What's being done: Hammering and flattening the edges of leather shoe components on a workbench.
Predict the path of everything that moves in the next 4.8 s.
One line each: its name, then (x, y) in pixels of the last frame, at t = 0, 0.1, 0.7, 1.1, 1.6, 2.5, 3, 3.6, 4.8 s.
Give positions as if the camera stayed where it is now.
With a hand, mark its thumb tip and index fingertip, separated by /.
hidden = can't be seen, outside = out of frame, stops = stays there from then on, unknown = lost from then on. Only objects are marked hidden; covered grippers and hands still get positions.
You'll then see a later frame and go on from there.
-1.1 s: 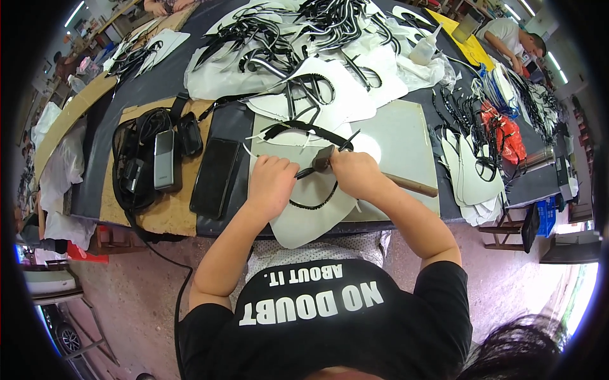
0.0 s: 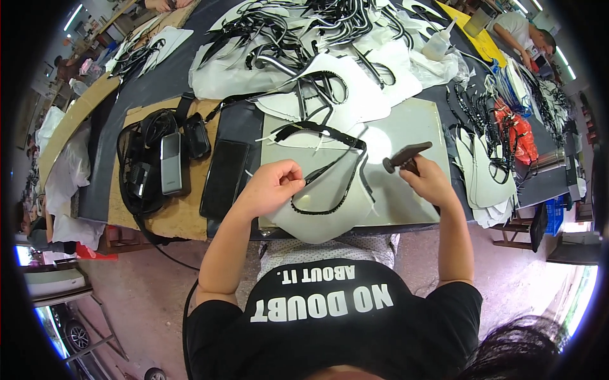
wooden-handled hammer: (415, 171) (414, 176) (428, 182) stops
white shoe upper with black trim and straps: (324, 217) (326, 221) (327, 243) (341, 247) (356, 233) (354, 233) (359, 232) (359, 229) (353, 237)
left hand: (301, 186)/(298, 185) (301, 189)/(301, 185) (310, 205)/(316, 188) (322, 211)/(328, 191) (323, 209)/(324, 187) (326, 209)/(325, 185) (328, 211)/(330, 189) (328, 216)/(335, 191) (333, 207)/(330, 202)
right hand: (402, 172)/(406, 168) (406, 176)/(410, 171) (329, 234)/(337, 231) (324, 230)/(333, 228) (327, 223)/(334, 221) (332, 225)/(334, 222) (336, 219)/(338, 216) (336, 216)/(340, 211) (340, 207)/(344, 204)

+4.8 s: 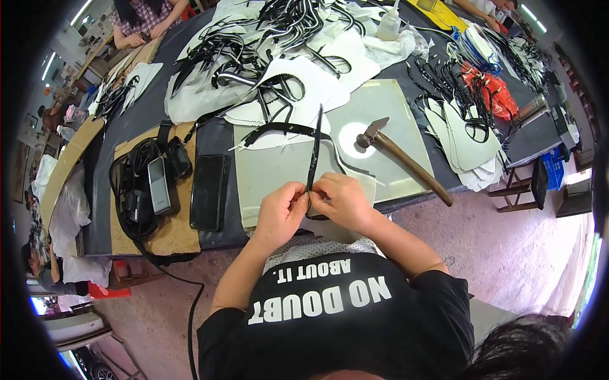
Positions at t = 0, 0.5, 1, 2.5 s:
right hand: (314, 196)/(318, 193) (315, 196)/(316, 191) (317, 190)/(316, 187) (322, 186)/(318, 189)

